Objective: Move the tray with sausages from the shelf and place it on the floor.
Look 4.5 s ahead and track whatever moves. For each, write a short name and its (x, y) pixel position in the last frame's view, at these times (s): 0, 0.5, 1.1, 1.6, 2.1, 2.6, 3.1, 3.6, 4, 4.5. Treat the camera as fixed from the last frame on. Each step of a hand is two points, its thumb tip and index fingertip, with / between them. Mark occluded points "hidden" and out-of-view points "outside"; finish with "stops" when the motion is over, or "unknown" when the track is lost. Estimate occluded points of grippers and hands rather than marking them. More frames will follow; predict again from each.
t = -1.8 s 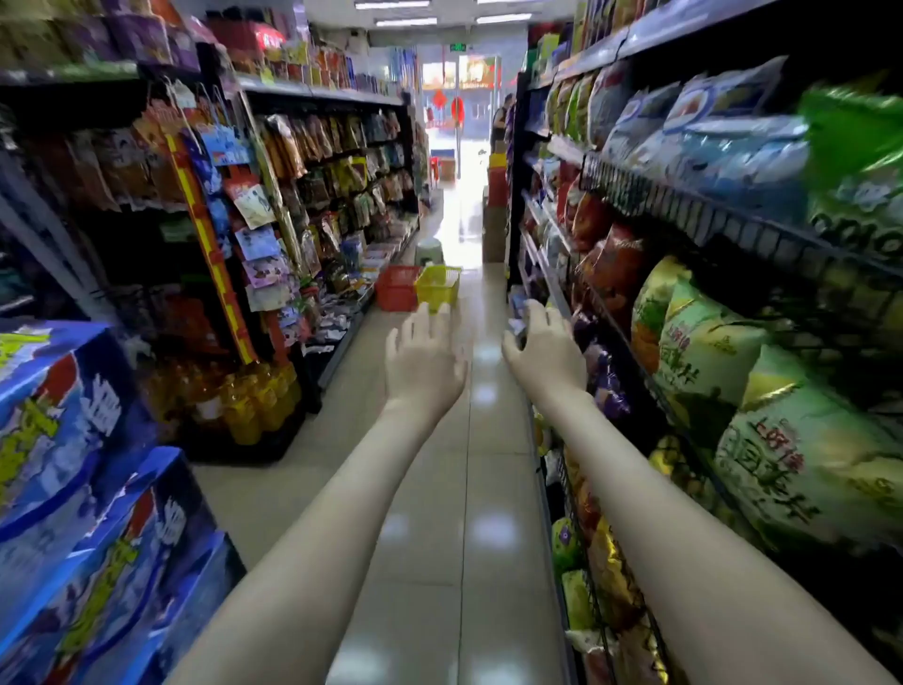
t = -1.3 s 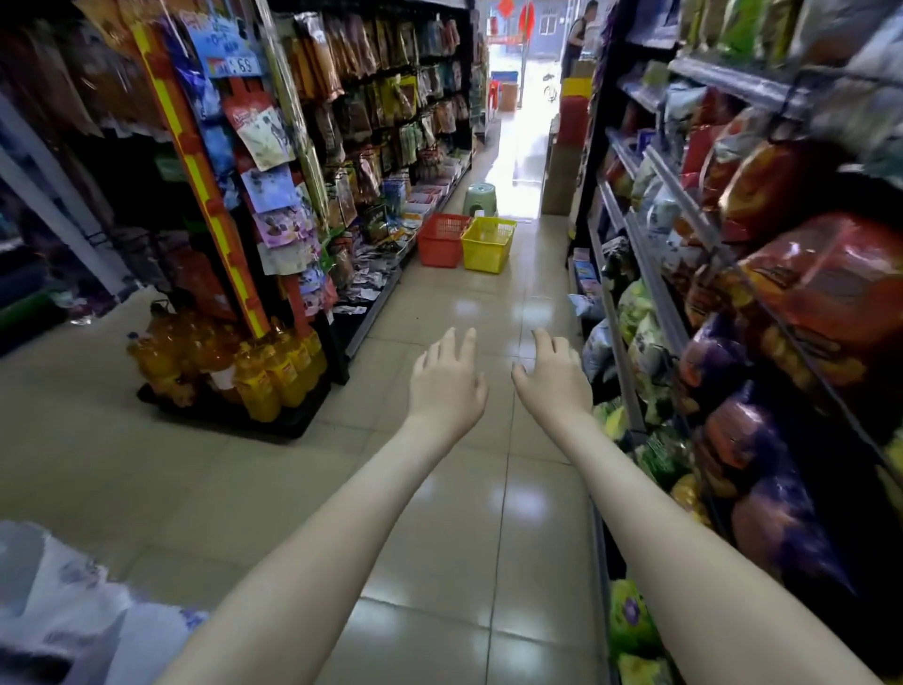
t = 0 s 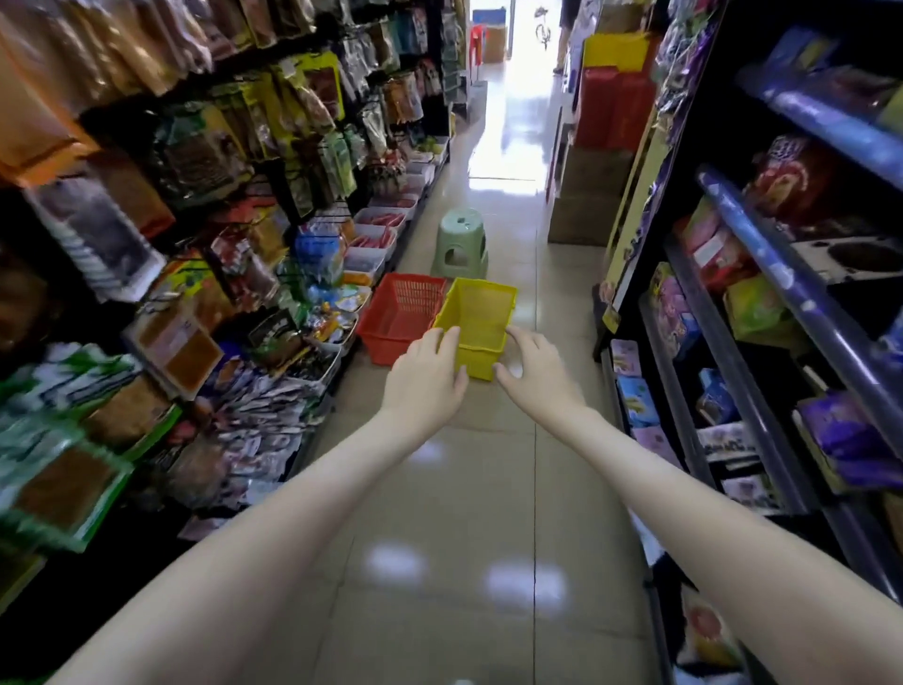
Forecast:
left hand: (459, 374)/(449, 338) (503, 181)/(491, 164) (471, 111)/(459, 100) (433, 128)/(419, 125) (431, 112)/(418, 110) (426, 106)/(414, 104) (403, 122)/(391, 121) (391, 168)/(380, 170) (393, 183)/(381, 183) (405, 199)/(393, 199)
right hand: (497, 364)/(506, 327) (524, 180)/(525, 156) (478, 106)/(473, 88) (437, 134)/(427, 125) (435, 114)/(425, 109) (430, 103)/(420, 99) (403, 118)/(390, 113) (397, 171)/(388, 169) (395, 185)/(388, 181) (404, 199)/(400, 194)

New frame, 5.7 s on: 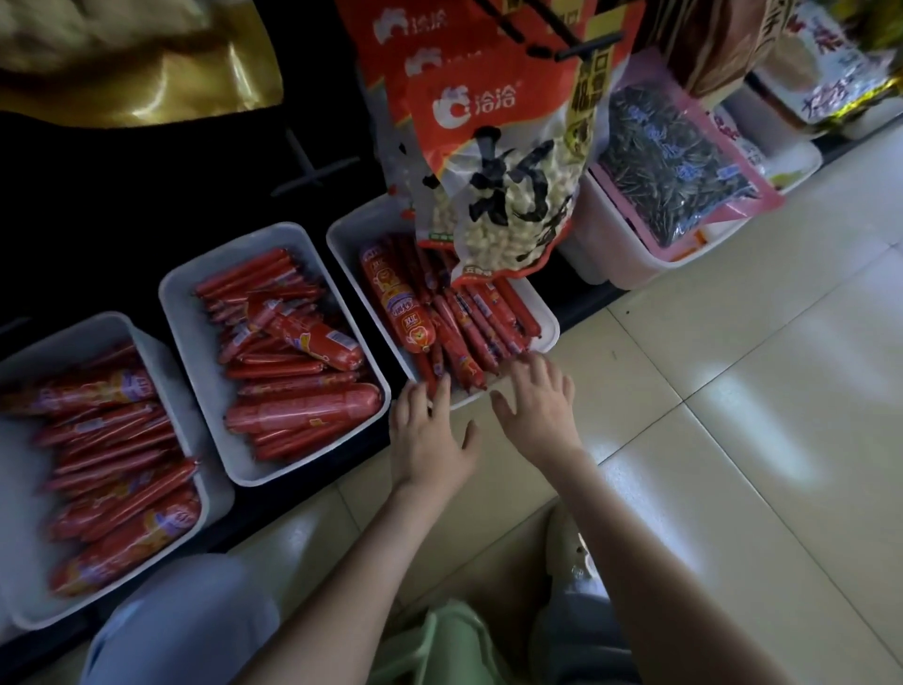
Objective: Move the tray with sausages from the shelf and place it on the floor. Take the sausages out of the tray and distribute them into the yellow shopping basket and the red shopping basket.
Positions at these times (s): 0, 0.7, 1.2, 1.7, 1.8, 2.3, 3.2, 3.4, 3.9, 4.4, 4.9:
white tray of sausages: (444, 304) (455, 327) (474, 345) (580, 421) (608, 437) (710, 459) (680, 461) stops
white tray of sausages: (275, 353) (275, 353) (275, 353) (275, 353) (275, 353) (275, 353) (275, 353) (274, 350) (306, 366) (324, 383) (331, 400)
left hand: (476, 413)/(436, 363) (490, 384)/(400, 359) (473, 354)/(404, 335) (585, 445)/(523, 399) (620, 464)/(551, 411) (703, 481)/(652, 429) (344, 403)/(303, 388) (278, 412)/(196, 421) (307, 412)/(217, 440) (301, 391)/(264, 380) (318, 412)/(284, 389)
right hand: (496, 386)/(512, 347) (506, 354)/(547, 357) (498, 346)/(517, 306) (600, 459)/(615, 408) (634, 477)/(648, 429) (719, 490)/(735, 468) (425, 395)/(435, 365) (351, 375)/(371, 356) (419, 399)/(414, 396) (346, 379)/(368, 332) (358, 411)/(371, 359)

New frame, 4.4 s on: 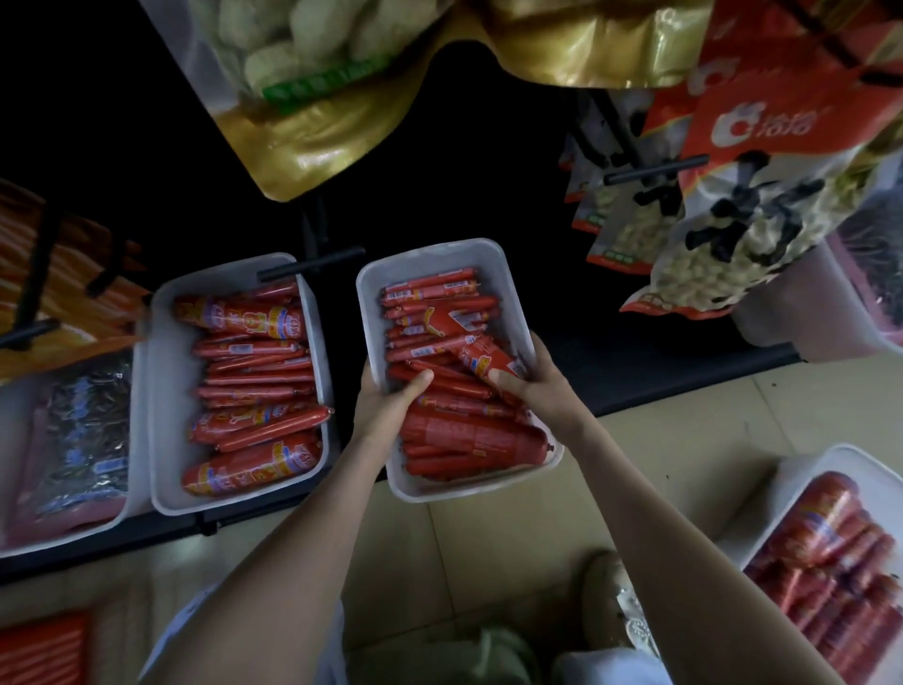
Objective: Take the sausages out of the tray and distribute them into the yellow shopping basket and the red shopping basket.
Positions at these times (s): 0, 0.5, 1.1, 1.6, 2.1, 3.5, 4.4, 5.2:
white tray of sausages: (454, 370) (463, 390) (525, 422) (388, 479) (179, 604) (179, 665) (160, 678) (160, 678)
white tray of sausages: (240, 384) (240, 384) (240, 384) (240, 384) (240, 384) (240, 384) (235, 398) (276, 431)
left hand: (436, 372)/(400, 351) (449, 397)/(418, 365) (510, 460)/(474, 397) (311, 566)/(275, 482) outside outside (249, 522)/(232, 502) (245, 440)/(214, 415)
right hand: (486, 373)/(509, 332) (488, 408)/(508, 359) (558, 490)/(589, 425) (383, 574)/(404, 491) outside/(171, 592) (168, 647)/(186, 582) (316, 474)/(316, 411) (295, 391)/(293, 361)

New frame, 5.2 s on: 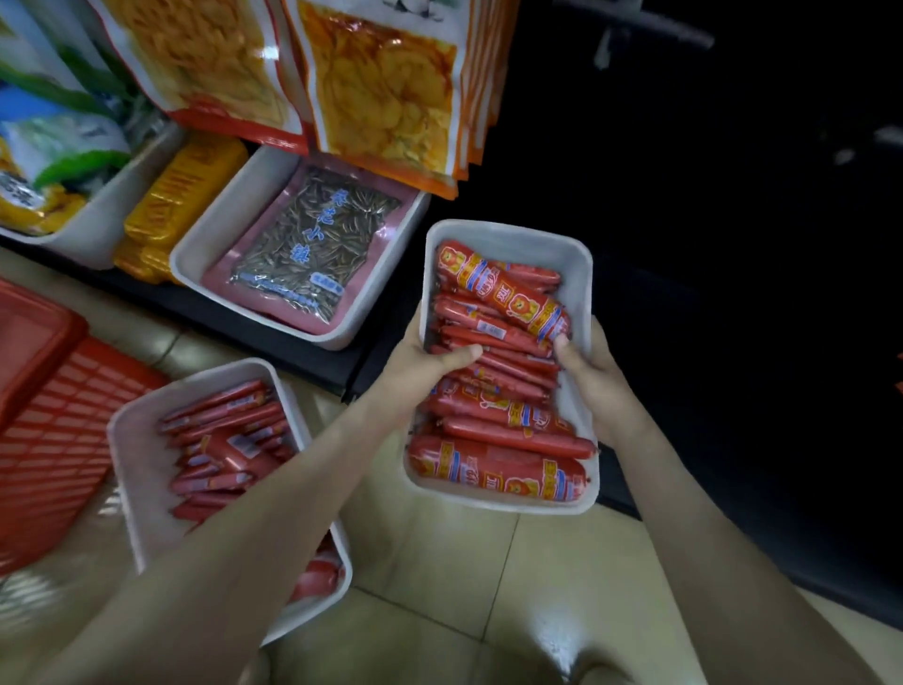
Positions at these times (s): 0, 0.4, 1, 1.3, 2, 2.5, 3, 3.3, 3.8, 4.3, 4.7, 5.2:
white tray of sausages: (504, 367) (520, 508) (483, 619) (484, 616) (489, 604) (483, 570) stops
thick red sausage: (502, 290) (502, 290) (502, 290) (502, 290) (502, 290) (495, 382) (490, 454) (487, 496) (484, 500) (256, 435) outside outside
left hand: (484, 356)/(463, 312) (506, 503)/(493, 441) (462, 634)/(459, 568) (464, 626)/(456, 564) (440, 580)/(433, 513) (38, 523)/(29, 446) (109, 568)/(104, 506) (276, 535)/(280, 480) (279, 513)/(287, 460) (145, 590)/(175, 444) unknown
right hand: (553, 346)/(554, 315) (587, 509)/(611, 458) (540, 642)/(569, 589) (534, 629)/(555, 587) (490, 562)/(552, 515) (84, 475)/(115, 412) (289, 500)/(303, 453) (451, 510)/(469, 470) (457, 513)/(479, 466) (25, 536)/(90, 413) unknown

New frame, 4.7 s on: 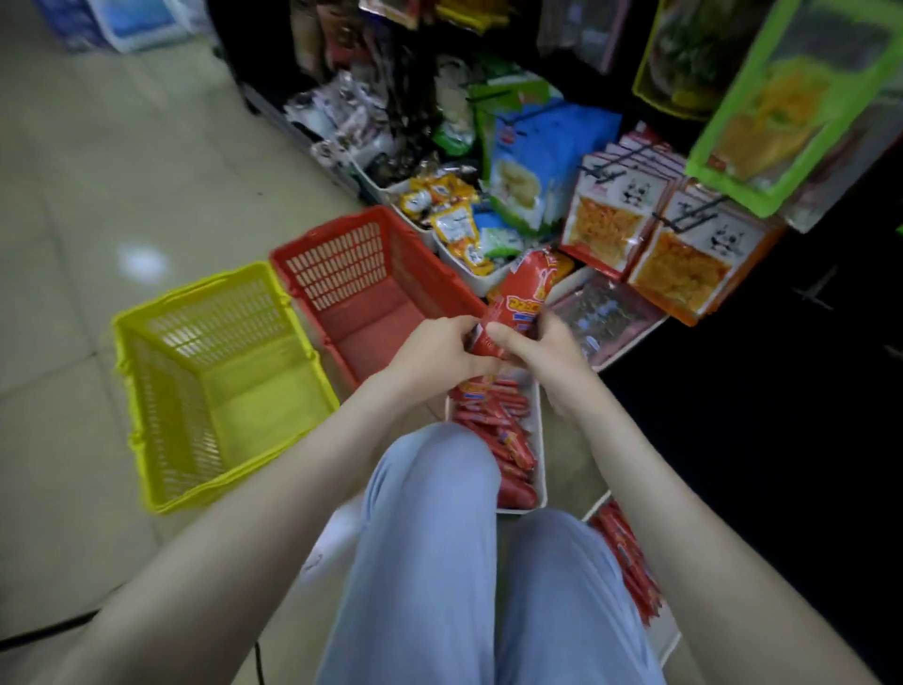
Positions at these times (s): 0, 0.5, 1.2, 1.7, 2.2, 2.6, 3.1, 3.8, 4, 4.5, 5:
thick red sausage: (508, 318) (360, 300) (377, 384) (390, 354) stops
thick red sausage: (508, 489) (508, 489) (508, 489) (508, 489) (470, 470) (477, 461) (454, 365) (385, 378) (394, 371) stops
medium red sausage: (512, 438) (512, 438) (512, 438) (512, 438) (512, 438) (512, 438) (512, 438) (512, 438) (512, 438) (504, 416) (501, 421)
left hand: (506, 363)/(486, 344) (330, 343)/(324, 323) (358, 387)/(338, 349) (404, 374)/(396, 352) (436, 449)/(448, 419) (438, 448)/(445, 428) (375, 346)/(365, 322) (343, 359)/(326, 338) (348, 361)/(332, 341) (426, 394)/(420, 356) (423, 393)/(420, 356)
right hand: (487, 326)/(495, 308) (342, 305)/(351, 290) (385, 387)/(378, 375) (429, 356)/(430, 342) (473, 479)/(470, 447) (478, 470)/(475, 441) (446, 367)/(447, 332) (381, 374)/(360, 362) (387, 339)/(377, 323) (501, 417)/(506, 409) (486, 434)/(507, 407)

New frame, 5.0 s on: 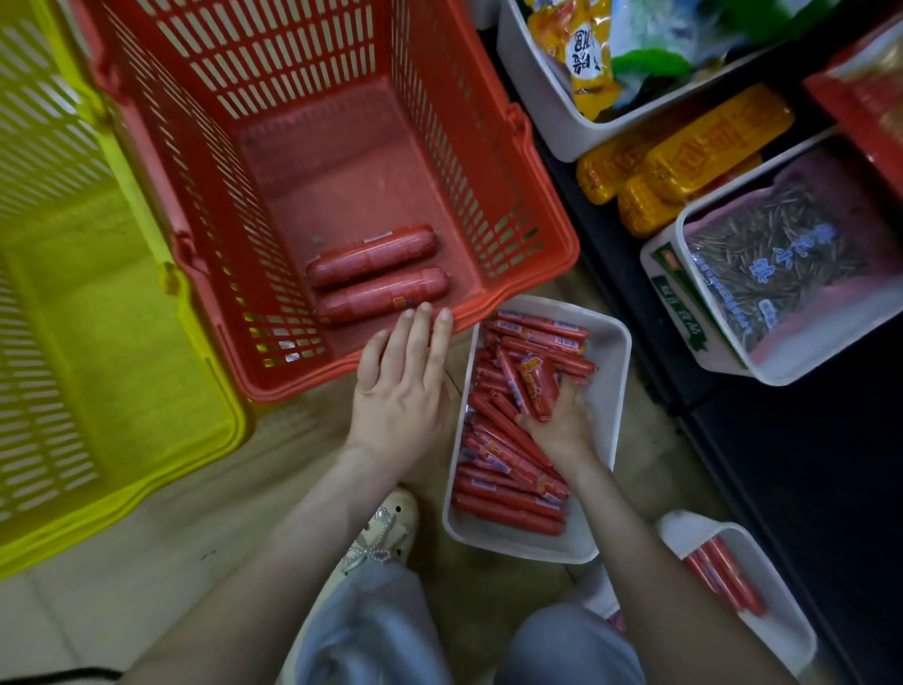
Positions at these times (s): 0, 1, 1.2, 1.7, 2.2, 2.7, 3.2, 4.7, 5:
medium red sausage: (543, 391) (308, 268) (360, 322) (388, 316) stops
bunch of thin red sausages: hidden hidden hidden (511, 403) (511, 403) (510, 409) (546, 464) hidden outside
left hand: (429, 375)/(432, 308) (273, 316)/(207, 237) (279, 319)/(211, 235) (450, 400)/(447, 344) (452, 462)/(455, 399) (464, 429)/(456, 382) (468, 459)/(477, 419) outside outside
right hand: (519, 414)/(557, 369) (335, 294)/(300, 238) (355, 326)/(334, 278) (501, 334)/(514, 307) (497, 454)/(532, 387) (507, 443)/(518, 412) (527, 458)/(517, 439) outside (16, 383)/outside

